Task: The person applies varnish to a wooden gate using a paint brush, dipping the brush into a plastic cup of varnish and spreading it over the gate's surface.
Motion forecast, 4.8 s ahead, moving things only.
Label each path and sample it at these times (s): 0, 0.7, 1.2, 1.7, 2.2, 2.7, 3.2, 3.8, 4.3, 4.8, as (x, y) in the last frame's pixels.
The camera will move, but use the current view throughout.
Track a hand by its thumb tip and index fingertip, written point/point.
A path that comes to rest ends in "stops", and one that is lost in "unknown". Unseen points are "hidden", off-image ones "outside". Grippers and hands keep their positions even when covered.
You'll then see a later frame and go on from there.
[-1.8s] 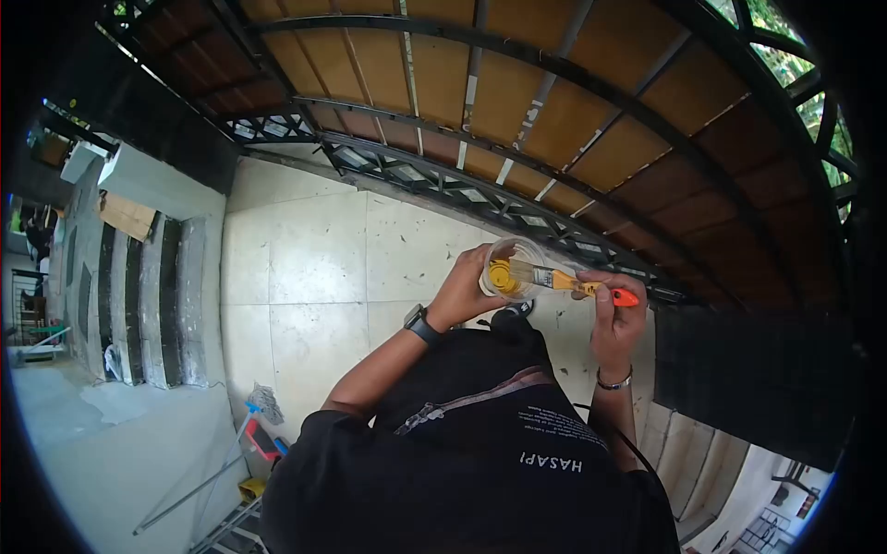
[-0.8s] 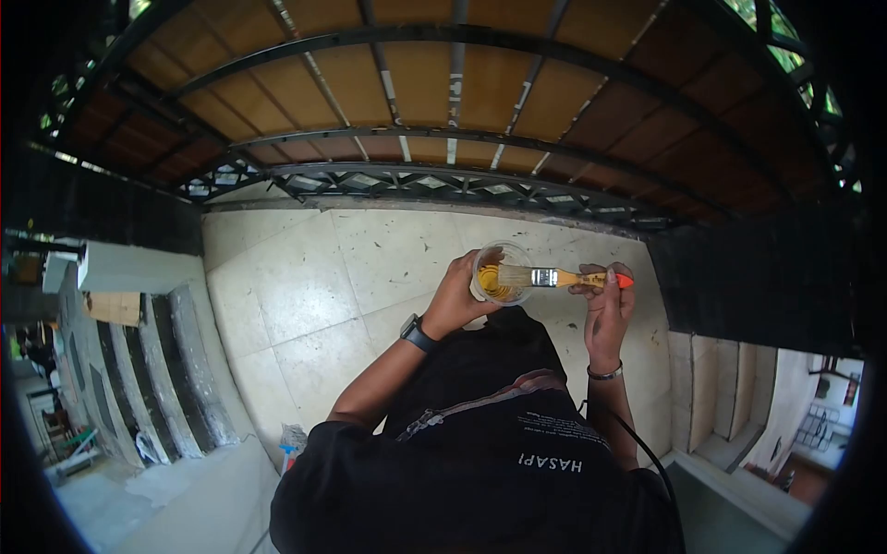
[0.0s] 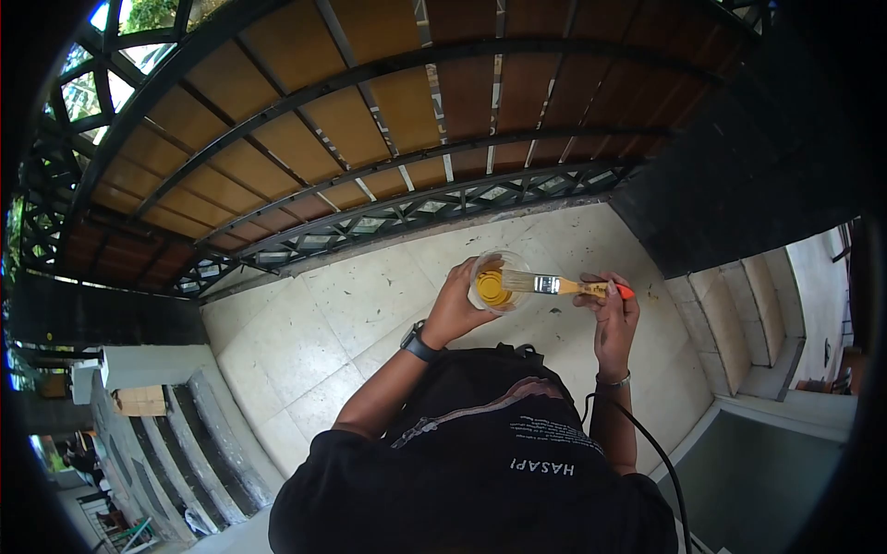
clear plastic cup of varnish: (498, 283) (620, 316) (647, 298) (596, 206) (499, 80) (468, 88) (466, 92) (468, 93) stops
paint brush with orange-tipped wooden handle: (568, 287) (668, 319) (686, 310) (651, 215) (561, 70) (558, 32) outside outside (552, 18) (563, 21)
left hand: (506, 309)/(494, 254) (617, 342)/(619, 293) (646, 327)/(648, 275) (606, 231)/(592, 188) (504, 100)/(489, 68) (478, 104)/(460, 76) (475, 108)/(458, 81) (480, 107)/(464, 84) (488, 109)/(470, 87) unknown
right hand: (614, 283)/(600, 273) (702, 321)/(693, 313) (717, 320)/(711, 307) (682, 228)/(675, 217) (596, 76)/(586, 72) (583, 40)/(584, 37) outside (571, 7)/outside (565, 37)/(560, 21) (576, 44)/(572, 29)

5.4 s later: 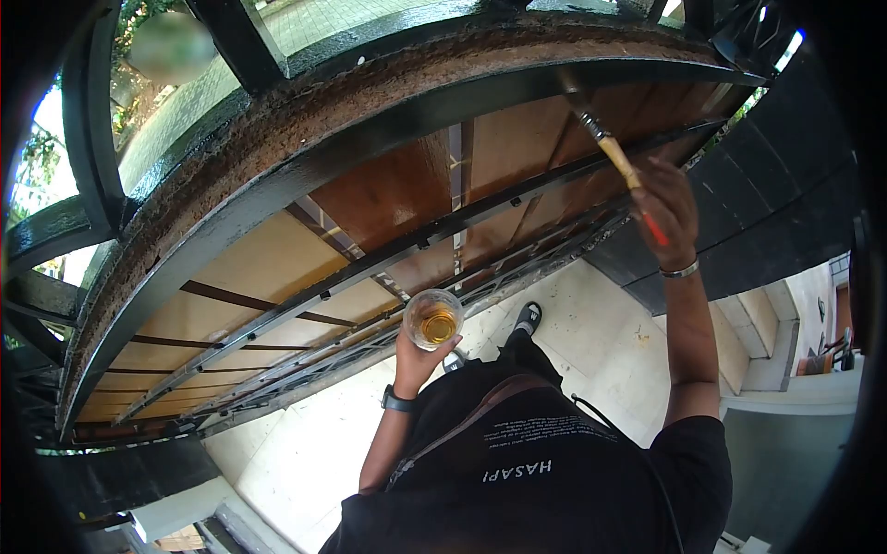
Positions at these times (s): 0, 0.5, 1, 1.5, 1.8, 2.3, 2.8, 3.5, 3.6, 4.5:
paint brush with orange-tipped wooden handle: (618, 158) (527, 221) (539, 192) (613, 142) (625, 154) (624, 161) (529, 210) (554, 196) (511, 231) (528, 231)
left hand: (459, 340)/(430, 303) (460, 338)/(434, 302) (454, 342)/(423, 304) (460, 345)/(433, 307) (457, 347)/(430, 310) (464, 345)/(442, 306) (466, 344)/(445, 305) (463, 350)/(440, 314) stops
right hand: (622, 200)/(634, 187) (550, 256)/(544, 240) (556, 241)/(557, 230) (622, 176)/(635, 163) (620, 185)/(636, 177) (619, 188)/(639, 178) (533, 252)/(549, 237) (547, 235)/(565, 221) (522, 264)/(538, 248) (535, 262)/(546, 247)

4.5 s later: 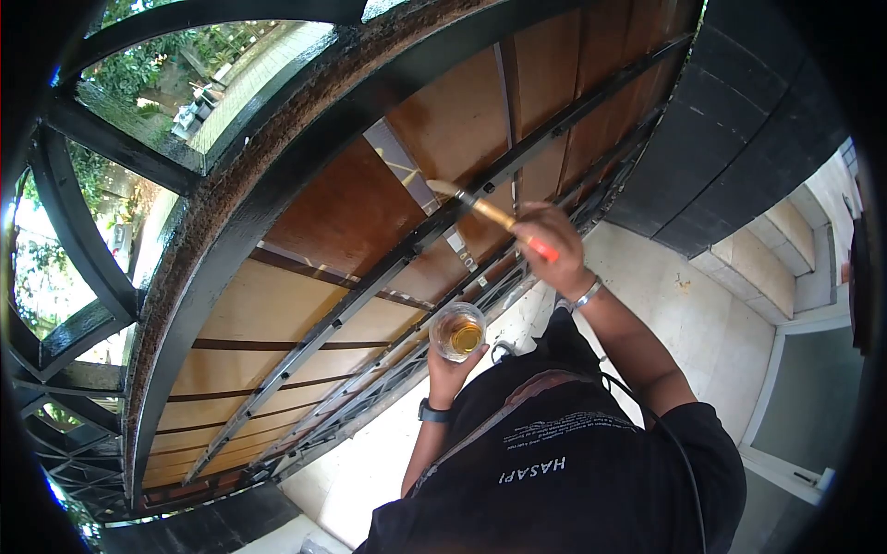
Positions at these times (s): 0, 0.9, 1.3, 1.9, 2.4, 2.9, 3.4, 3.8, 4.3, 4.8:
clear plastic cup of varnish: (459, 332) (456, 334) (457, 329) (457, 327) (457, 324) (461, 327) (475, 321) (479, 323) (552, 331) (607, 323)
paint brush with orange-tipped wooden handle: (493, 215) (542, 167) (476, 246) (560, 165) (520, 199) (496, 213) (530, 173) (580, 203) (634, 237) (683, 266)
right hand: (513, 243)/(514, 225) (562, 194)/(566, 180) (505, 261)/(505, 246) (571, 190)/(576, 179) (538, 220)/(540, 207) (509, 236)/(512, 220) (551, 195)/(553, 181) (619, 196)/(613, 187) (668, 213)/(648, 205) (707, 247)/(697, 239)

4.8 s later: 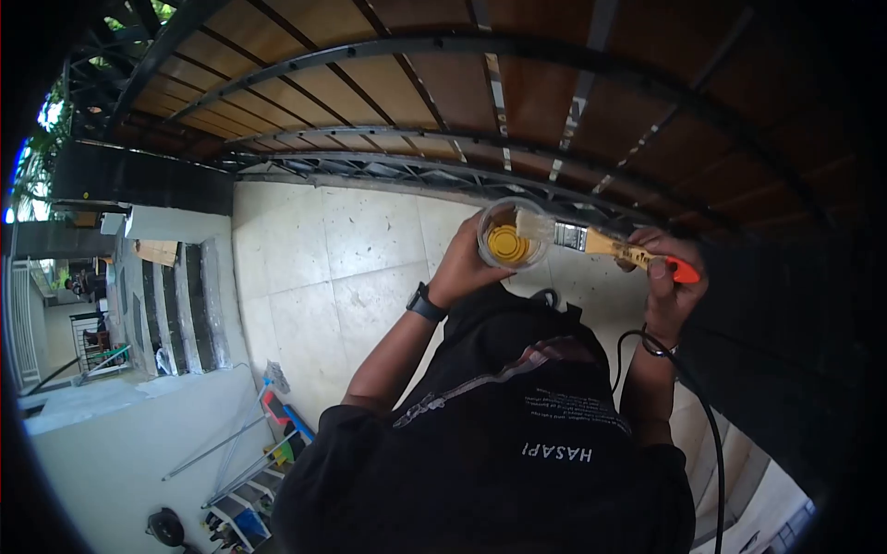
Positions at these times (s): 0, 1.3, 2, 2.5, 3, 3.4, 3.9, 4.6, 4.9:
clear plastic cup of varnish: (514, 235) (566, 243) (591, 251) (594, 259) (582, 255) (582, 246) (575, 252) (594, 260) (615, 249)
paint brush with orange-tipped wooden handle: (607, 245) (637, 279) (660, 296) (659, 291) (627, 264) (639, 262) (632, 274) (655, 276) (676, 282)
left hand: (514, 268)/(505, 205) (559, 278)/(563, 213) (582, 284)/(590, 221) (584, 289)/(592, 229) (582, 283)/(586, 232) (580, 276)/(581, 220) (570, 279)/(575, 229) (586, 287)/(597, 235) (611, 281)/(618, 224)
right hand: (649, 264)/(649, 246) (654, 289)/(658, 280) (678, 312)/(684, 304) (680, 304)/(680, 297) (664, 272)/(652, 265) (677, 273)/(666, 264) (657, 283)/(651, 274) (691, 294)/(683, 283) (713, 303)/(704, 288)

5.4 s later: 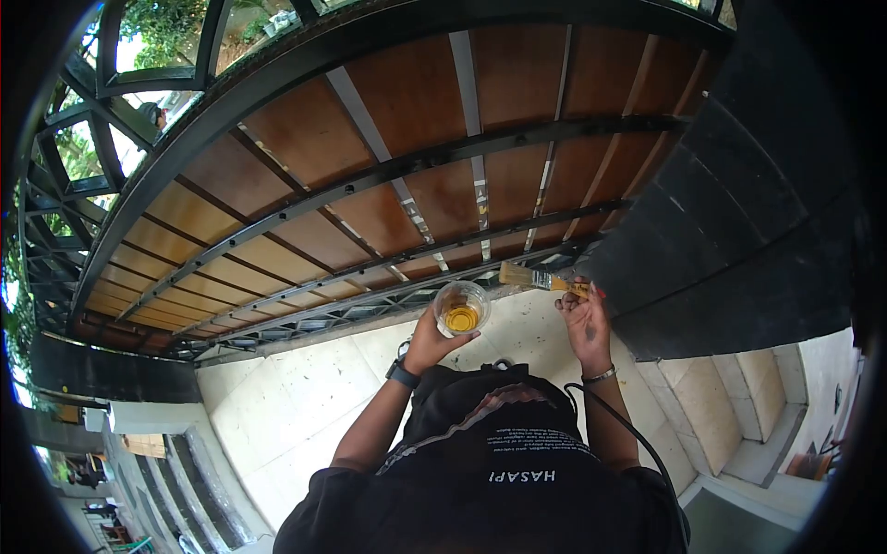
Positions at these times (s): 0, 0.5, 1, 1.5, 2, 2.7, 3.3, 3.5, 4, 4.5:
clear plastic cup of varnish: (462, 310) (461, 264) (437, 251) (417, 229) (423, 226) (412, 241) stops
paint brush with orange-tipped wooden handle: (557, 284) (517, 254) (496, 136) (472, 91) (464, 123) (488, 121) (503, 69) (515, 67) (463, 136) (497, 108)
left hand: (475, 337)/(457, 292) (477, 292)/(452, 247) (450, 275)/(430, 238) (427, 251)/(410, 214) (431, 249)/(417, 212) (422, 263)/(407, 225) (421, 264)/(405, 227) (423, 267)/(408, 230) (421, 265)/(407, 228) (421, 268)/(401, 231)
right hand: (592, 286)/(577, 280) (559, 249)/(545, 246) (518, 153)/(514, 138) (485, 97)/(478, 84) (475, 136)/(467, 122) (502, 144)/(493, 133) (525, 86)/(510, 72) (537, 95)/(523, 85) (477, 151)/(465, 139) (519, 131)/(515, 124)

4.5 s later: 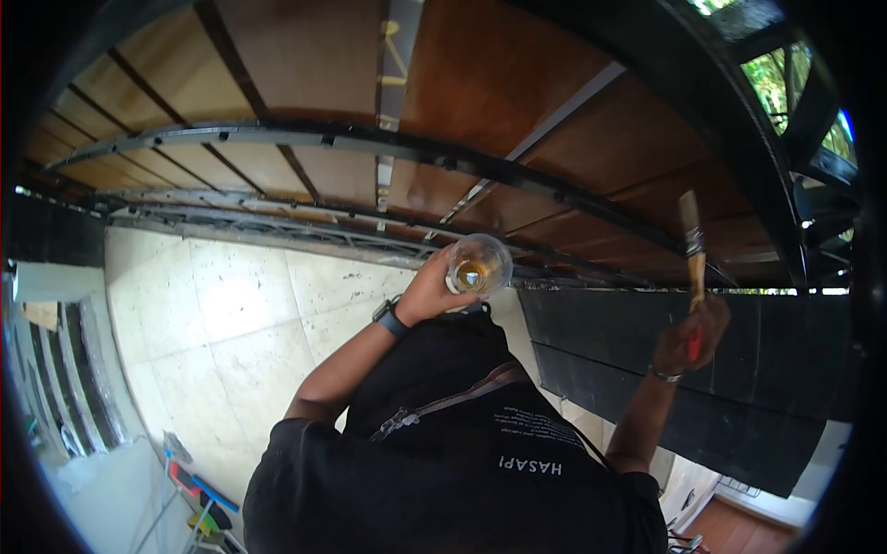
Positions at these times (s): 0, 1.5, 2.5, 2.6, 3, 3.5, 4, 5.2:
clear plastic cup of varnish: (478, 267) (469, 262) (476, 267) (477, 269) (477, 270) (490, 277) (519, 286) (590, 312)
paint brush with orange-tipped wooden handle: (696, 269) (581, 260) (549, 243) (553, 244) (598, 261) (600, 260) (574, 279) (640, 276)
left hand: (479, 298)/(474, 243) (473, 294)/(462, 243) (476, 299)/(468, 242) (476, 301)/(469, 242) (476, 300)/(471, 245) (489, 308)/(492, 254) (521, 315)/(521, 265) (596, 334)/(590, 295)
right hand: (697, 310)/(699, 301) (584, 282)/(585, 273) (554, 253)/(558, 244) (560, 257)/(563, 247) (589, 285)/(593, 276) (592, 283)/(597, 273) (569, 297)/(572, 289) (635, 302)/(639, 296)

